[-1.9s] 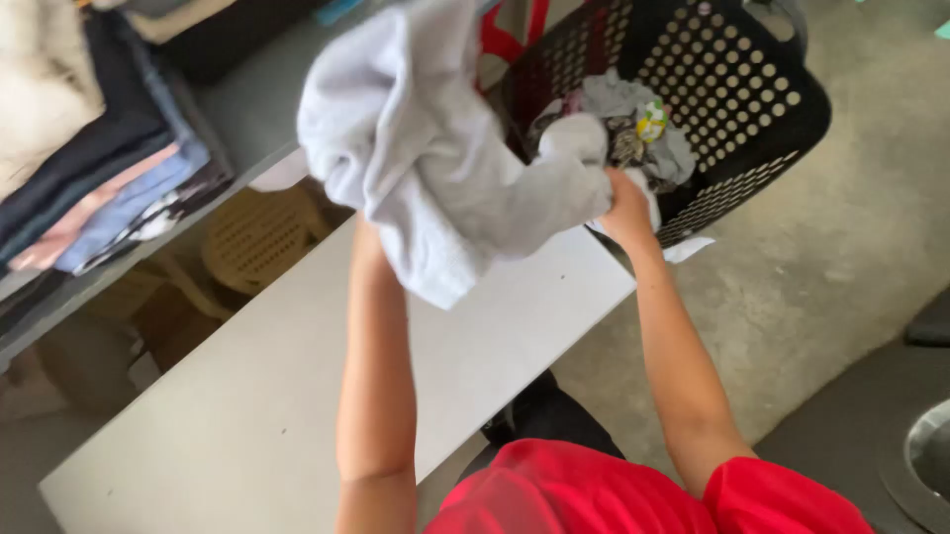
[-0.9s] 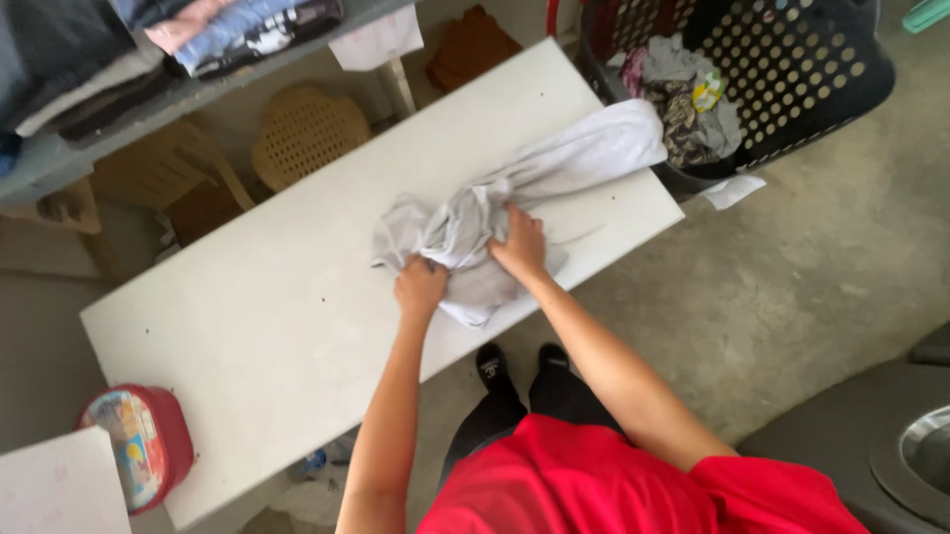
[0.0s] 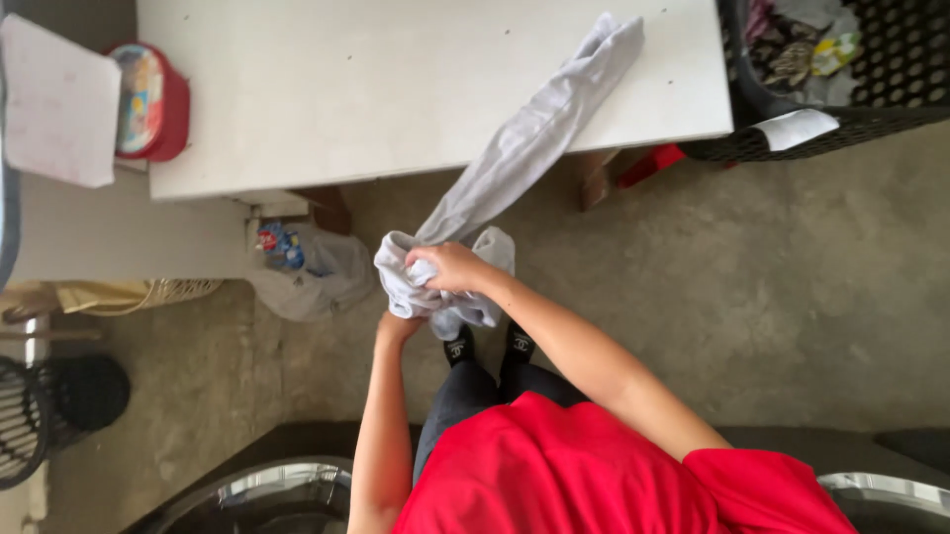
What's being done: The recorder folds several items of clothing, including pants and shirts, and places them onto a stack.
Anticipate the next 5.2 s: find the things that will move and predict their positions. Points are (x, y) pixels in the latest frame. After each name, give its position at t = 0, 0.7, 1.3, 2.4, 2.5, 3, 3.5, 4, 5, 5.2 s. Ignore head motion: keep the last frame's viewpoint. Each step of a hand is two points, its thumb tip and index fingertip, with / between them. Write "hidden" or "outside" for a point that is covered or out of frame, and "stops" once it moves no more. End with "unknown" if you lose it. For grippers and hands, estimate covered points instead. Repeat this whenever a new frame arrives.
light grey sweatpants: (460, 237) (361, 340) (267, 397) (433, 287) (436, 282) (381, 270) (395, 291) (403, 275) (439, 295) (436, 300)
left hand: (408, 290)/(394, 282) (290, 369)/(273, 358) (174, 443)/(141, 443) (313, 304)/(315, 303) (311, 292)/(313, 288) (306, 242)/(259, 223) (253, 251)/(277, 234) (309, 246)/(301, 216) (362, 209)/(349, 193) (372, 209)/(367, 190)
right hand: (424, 285)/(404, 263) (339, 354)/(286, 323) (342, 300)/(342, 278) (521, 269)/(532, 245) (537, 258)/(540, 230) (476, 261)/(505, 246) (485, 300)/(489, 261) (483, 238)/(502, 222) (478, 273)/(487, 251) (490, 288)/(494, 257)

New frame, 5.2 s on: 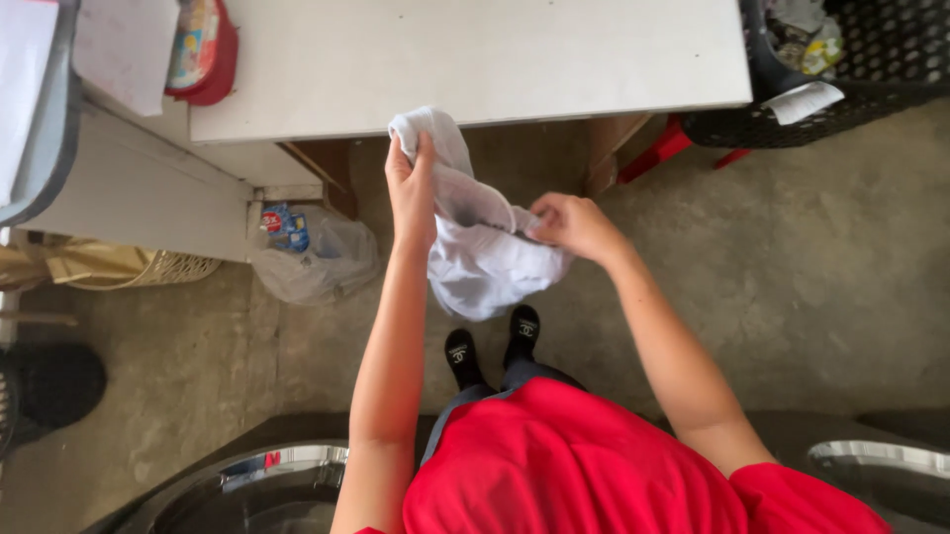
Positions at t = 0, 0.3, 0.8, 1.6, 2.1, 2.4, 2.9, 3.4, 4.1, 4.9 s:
light grey sweatpants: (478, 237) (511, 234) (708, 188) (886, 283) (906, 81) outside outside (866, 147) (946, 99) outside
left hand: (427, 140)/(423, 123) (563, 181)/(551, 157) (600, 231)/(619, 183) (787, 231)/(801, 222) outside outside outside (839, 133)/(796, 100) (878, 98)/(838, 122) outside
right hand: (530, 230)/(533, 202) (525, 220)/(546, 168) (764, 171)/(774, 173) outside outside outside outside (894, 196)/(912, 208) (898, 166)/(880, 175) (766, 3)/(751, 10)

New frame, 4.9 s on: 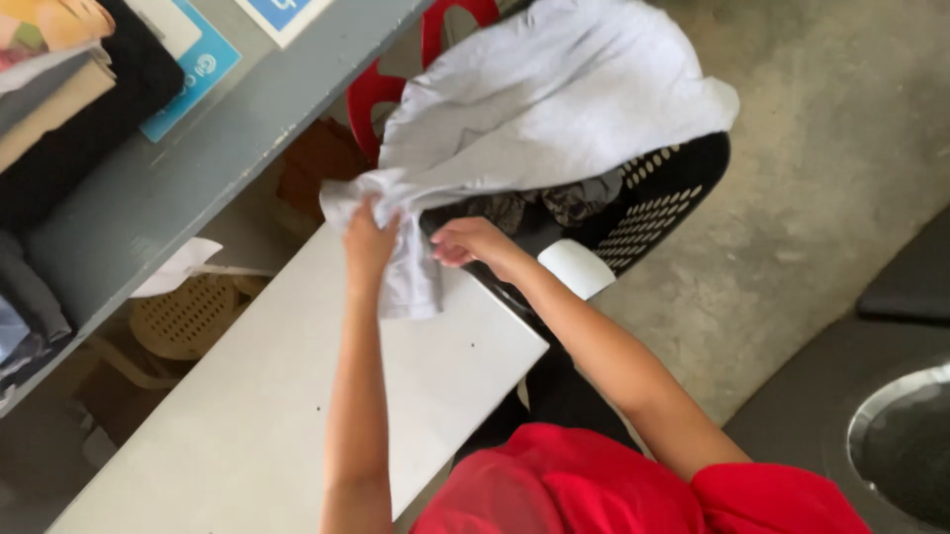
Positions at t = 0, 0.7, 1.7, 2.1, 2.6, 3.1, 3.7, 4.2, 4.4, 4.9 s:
dark floral-print pants: (557, 202) hidden hidden (487, 215) (488, 225) (294, 352) (348, 375) (429, 404) (443, 410) outside
left hand: (397, 212)/(379, 193) (446, 209)/(433, 195) (445, 205)/(430, 185) (454, 210)/(441, 189) (459, 201)/(465, 192) (323, 283)/(338, 272) (260, 421)/(273, 406) (322, 431)/(332, 418) (331, 437)/(341, 424) outside
right hand: (440, 237)/(436, 239) (511, 197)/(514, 199) (475, 228)/(476, 241) (479, 217)/(479, 218) (492, 210)/(471, 179) (383, 283)/(378, 296) (408, 338)/(406, 319) (479, 362)/(479, 359) (497, 377)/(497, 381) (407, 507)/(390, 491)

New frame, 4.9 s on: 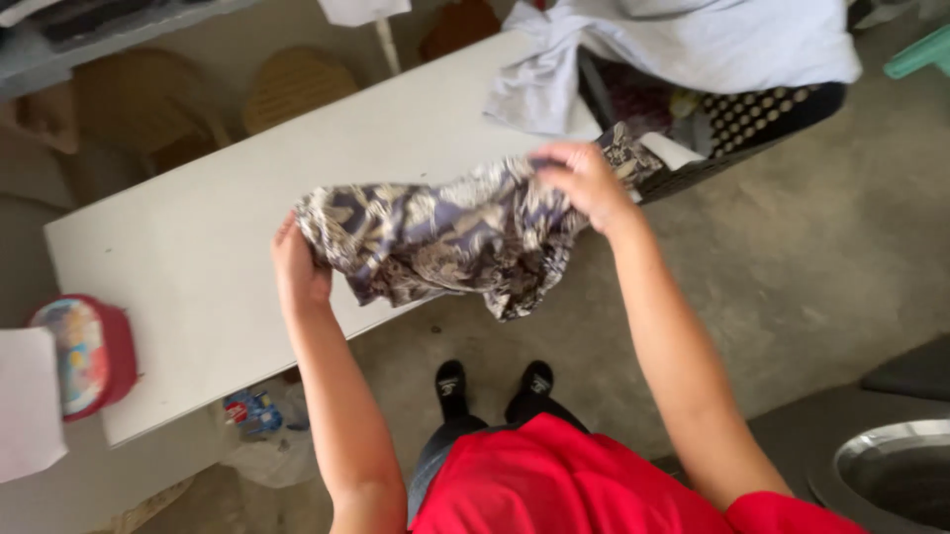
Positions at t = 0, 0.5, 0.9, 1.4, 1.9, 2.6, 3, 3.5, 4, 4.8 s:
dark floral-print pants: (460, 237) (409, 206) (411, 204) (418, 234) (407, 260) (393, 284) (430, 285) (424, 293) (418, 306) (426, 294)
left hand: (308, 204)/(318, 201) (335, 244)/(342, 241) (448, 229)/(425, 193) (436, 217)/(436, 207) (385, 254)/(379, 231) (370, 237)/(375, 231) (399, 279)/(393, 253) (416, 320)/(392, 303) (404, 325)/(391, 307) (386, 265)/(384, 260)
right hand: (532, 176)/(526, 155) (457, 205)/(476, 186) (466, 278)/(464, 268) (455, 256)/(490, 210) (440, 211)/(422, 184) (389, 293)/(408, 246) (448, 243)/(458, 221) (429, 261)/(422, 253) (433, 275)/(424, 260) (421, 277)/(425, 258)

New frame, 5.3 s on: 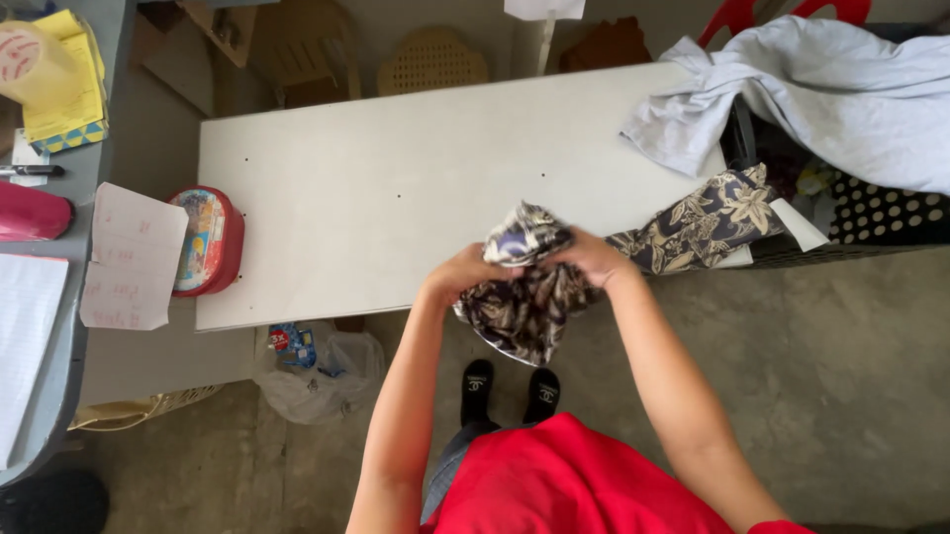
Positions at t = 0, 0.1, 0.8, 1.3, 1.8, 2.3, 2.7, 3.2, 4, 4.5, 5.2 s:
dark floral-print pants: (534, 282) (530, 283) (522, 276) (531, 282) (530, 256) (549, 199) (548, 216) (537, 212) (542, 220) (570, 200) (550, 225)
left hand: (522, 277)/(512, 256) (507, 276)/(498, 261) (489, 241)/(476, 235) (517, 256)/(511, 250) (500, 198)/(516, 204) (381, 200)/(386, 214) (441, 251)/(430, 255) (484, 209)/(498, 243) (490, 146)/(501, 152) (435, 192)/(437, 181) (529, 223)/(512, 169)
right hand: (525, 267)/(534, 247) (556, 257)/(555, 240) (528, 272)/(529, 255) (551, 238)/(542, 234) (525, 230)/(531, 228) (642, 147)/(684, 125) (524, 235)/(529, 223) (546, 155)/(544, 161) (594, 203)/(626, 140) (643, 136)/(645, 106) (572, 149)/(555, 150)

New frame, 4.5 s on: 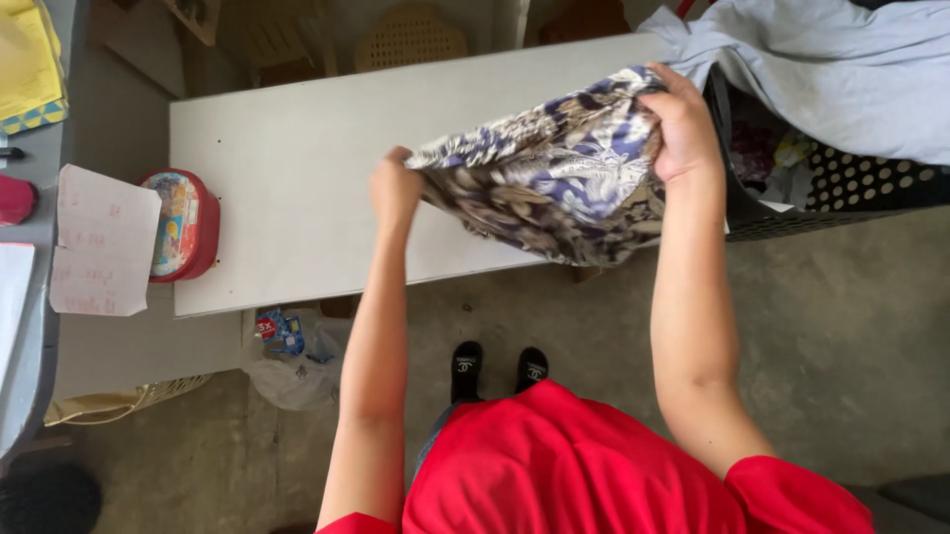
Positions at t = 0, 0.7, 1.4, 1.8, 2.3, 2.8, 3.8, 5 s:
dark floral-print pants: (557, 175) (536, 201) (524, 200) (530, 206) (521, 204) (510, 213) (524, 211) (521, 212)
left hand: (418, 169)/(420, 158) (514, 199)/(496, 143) (491, 177)/(486, 166) (501, 199)/(495, 182) (506, 209)/(498, 186) (467, 203)/(465, 184) (478, 188)/(479, 170) (459, 170)/(531, 182)
right hand: (631, 105)/(633, 73) (558, 120)/(540, 122) (532, 154)/(540, 137) (535, 171)/(536, 155) (532, 194)/(527, 162) (516, 215)/(522, 183) (520, 203)/(518, 191) (556, 183)/(546, 181)

